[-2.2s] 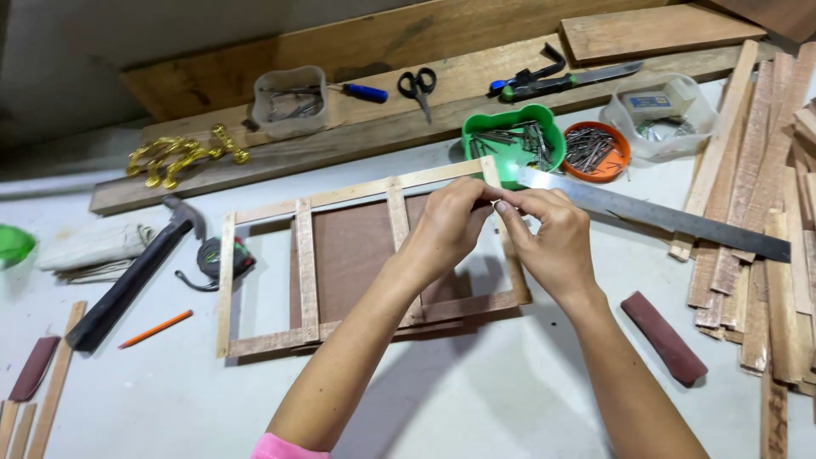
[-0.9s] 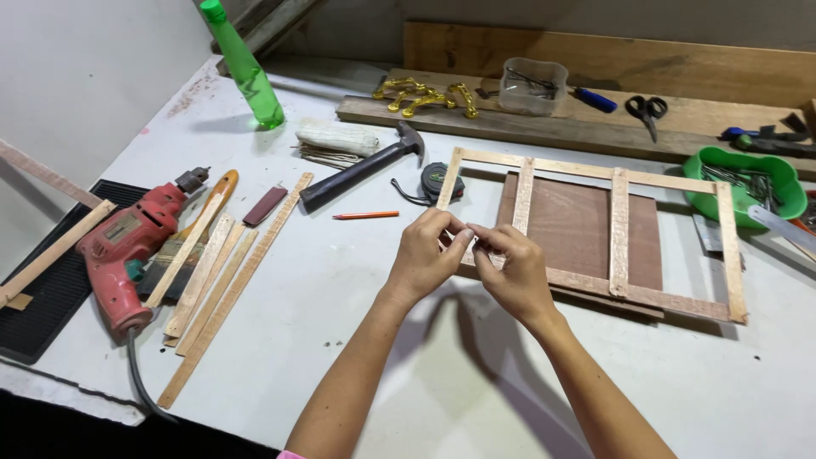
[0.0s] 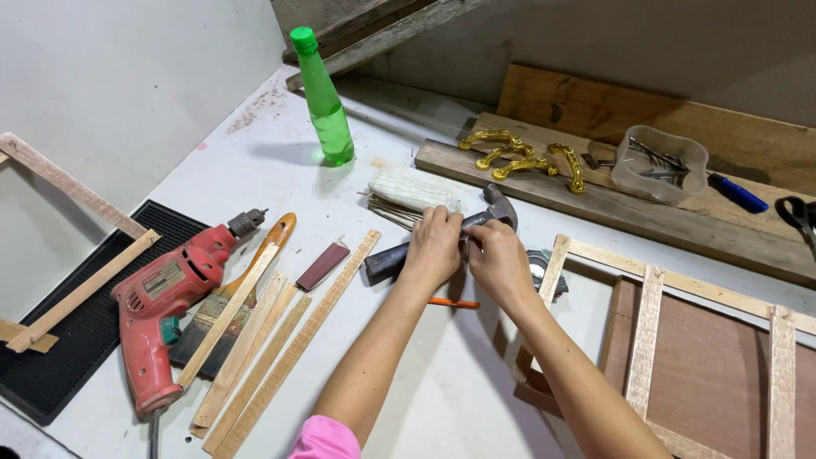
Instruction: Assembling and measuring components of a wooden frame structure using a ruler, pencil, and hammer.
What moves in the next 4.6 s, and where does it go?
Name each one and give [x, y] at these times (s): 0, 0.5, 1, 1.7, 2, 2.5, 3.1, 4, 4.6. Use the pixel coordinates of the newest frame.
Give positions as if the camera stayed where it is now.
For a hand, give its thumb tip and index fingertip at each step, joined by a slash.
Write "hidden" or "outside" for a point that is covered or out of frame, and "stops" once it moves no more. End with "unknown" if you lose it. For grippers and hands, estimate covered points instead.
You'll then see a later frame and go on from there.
black-handled claw hammer: [437, 242] [436, 245] [457, 261] [590, 363] [591, 373] [598, 379] [592, 381] [568, 409] [548, 441]
small metal nail: hidden hidden hidden [647, 378] [636, 385] [639, 391] [629, 390] [638, 401] [635, 402]
left hand: [452, 240]/[456, 222] [459, 243]/[457, 224] [486, 249]/[464, 228] [610, 382]/[594, 366] [611, 393]/[602, 378] [620, 400]/[610, 384] [617, 403]/[604, 388] [630, 421]/[627, 360] [611, 453]/[619, 388]
right hand: [472, 245]/[469, 230] [488, 244]/[480, 230] [522, 285]/[514, 270] [659, 389]/[651, 370] [651, 398]/[642, 381] [652, 403]/[646, 385] [645, 405]/[636, 390] [636, 404]/[672, 396] [638, 402]/[679, 397]

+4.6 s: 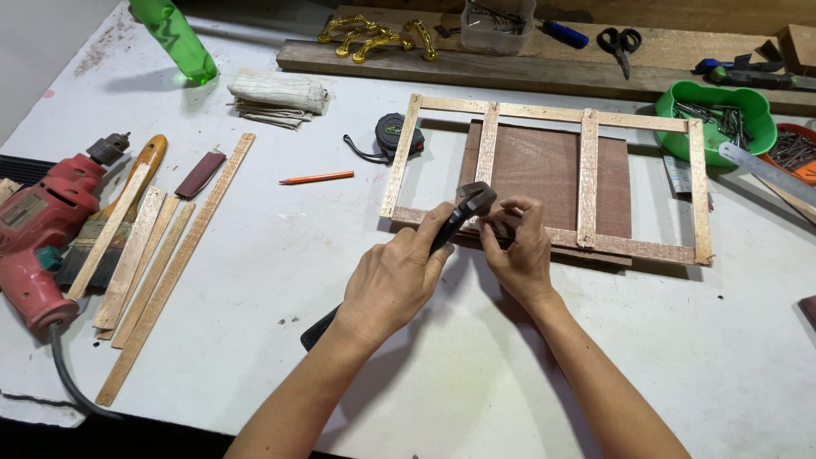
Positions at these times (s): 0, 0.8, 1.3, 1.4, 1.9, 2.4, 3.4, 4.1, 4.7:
left hand: [449, 251]/[448, 199] [447, 258]/[447, 208] [445, 258]/[445, 202] [441, 266]/[442, 220] [444, 263]/[444, 207] [442, 263]/[438, 217] [443, 263]/[443, 211] [441, 261]/[441, 211] [439, 255]/[436, 205]
right hand: [485, 223]/[508, 205] [484, 223]/[508, 206] [479, 232]/[505, 215] [480, 232]/[505, 214] [479, 232]/[503, 215] [484, 233]/[508, 194] [483, 230]/[506, 195] [483, 241]/[502, 197] [484, 235]/[510, 184]

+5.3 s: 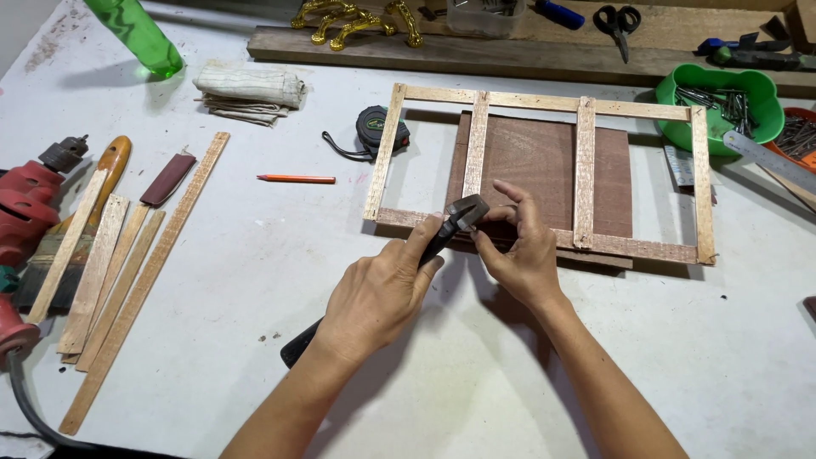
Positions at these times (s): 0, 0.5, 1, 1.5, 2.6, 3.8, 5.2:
black-handled claw hammer: [393, 274] [392, 276] [395, 266] [392, 272] [340, 261] [266, 153] [266, 140]
left hand: [436, 265]/[435, 211] [432, 268]/[431, 213] [433, 262]/[428, 203] [434, 265]/[435, 209] [366, 252]/[360, 219] [286, 130]/[279, 103] [482, 172]/[472, 145]
right hand: [478, 232]/[498, 186] [478, 232]/[495, 186] [479, 231]/[494, 187] [478, 230]/[493, 187] [411, 225]/[407, 187] [333, 126]/[299, 98] [522, 160]/[525, 130]

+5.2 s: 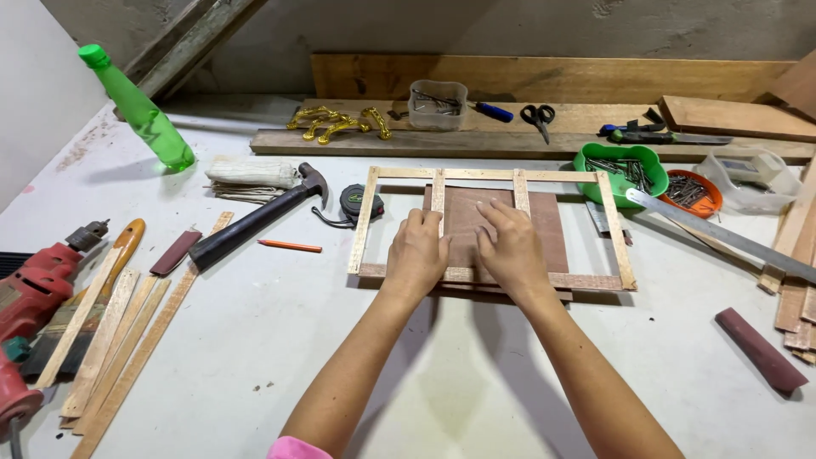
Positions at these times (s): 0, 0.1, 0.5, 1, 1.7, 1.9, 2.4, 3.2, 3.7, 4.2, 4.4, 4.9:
wooden frame with four crosspieces: [487, 226] [487, 226] [491, 225] [488, 219] [441, 203] [427, 202] [379, 209] [230, 244] [94, 277] outside outside outside
left hand: [446, 240]/[436, 219] [449, 242]/[435, 225] [453, 249]/[430, 242] [444, 246]/[430, 238] [400, 248]/[376, 232] [388, 252]/[362, 237] [341, 264]/[308, 253] [219, 309]/[176, 309] [108, 350]/[57, 360] outside outside outside
right hand: [478, 229]/[479, 205] [496, 237]/[502, 210] [513, 252]/[539, 215] [517, 247]/[537, 211] [474, 238]/[495, 200] [462, 238]/[482, 200] [422, 243]/[436, 200] [297, 263]/[292, 217] [190, 279]/[165, 234] [54, 297]/[6, 252] [2, 299]/outside outside

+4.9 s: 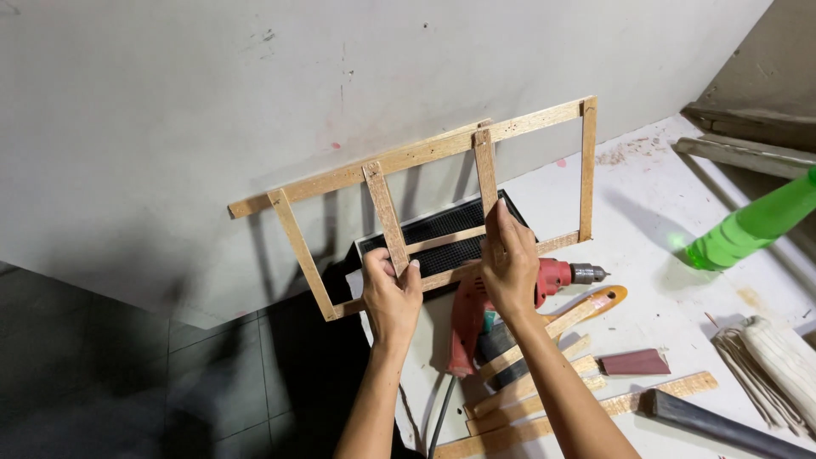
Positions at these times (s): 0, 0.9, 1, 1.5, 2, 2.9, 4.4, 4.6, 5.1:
wooden frame with four crosspieces: [441, 213] [432, 196] [433, 199] [435, 201] [434, 205] [398, 203] stops
left hand: [414, 263]/[389, 253] [411, 250]/[387, 241] [411, 252]/[389, 243] [413, 253]/[389, 244] [416, 260]/[387, 245] [544, 372]/[547, 341] outside outside outside
right hand: [488, 244]/[503, 199] [475, 229]/[485, 184] [477, 229]/[486, 184] [479, 231]/[487, 186] [482, 235]/[496, 195] [555, 379]/[576, 339] outside outside outside

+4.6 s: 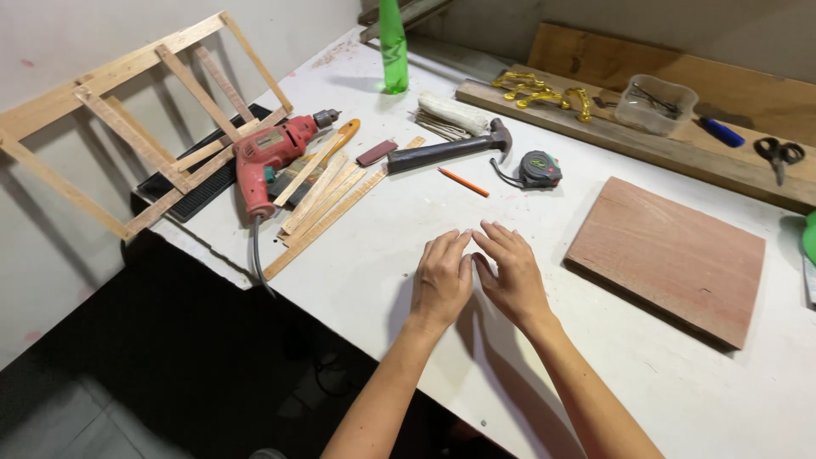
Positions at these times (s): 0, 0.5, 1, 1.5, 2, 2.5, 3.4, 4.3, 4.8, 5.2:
long thin wooden strip: [345, 208] [345, 208] [345, 208] [345, 199] [345, 196] [336, 184] [382, 164] [573, 210] [655, 230] [654, 226]
left hand: [465, 258]/[467, 232] [383, 242]/[378, 216] [330, 231]/[326, 214] [326, 225]/[324, 222] [326, 226]/[323, 216] [322, 226]/[318, 207] [367, 196]/[365, 185] [526, 221]/[539, 203] [601, 226]/[618, 213] [604, 221]/[620, 209]
right hand: [477, 259]/[473, 230] [396, 235]/[382, 214] [347, 222]/[329, 207] [348, 220]/[331, 209] [344, 216]/[334, 207] [337, 210]/[324, 199] [387, 182]/[374, 175] [568, 227]/[552, 203] [650, 250]/[642, 222] [646, 239]/[641, 221]

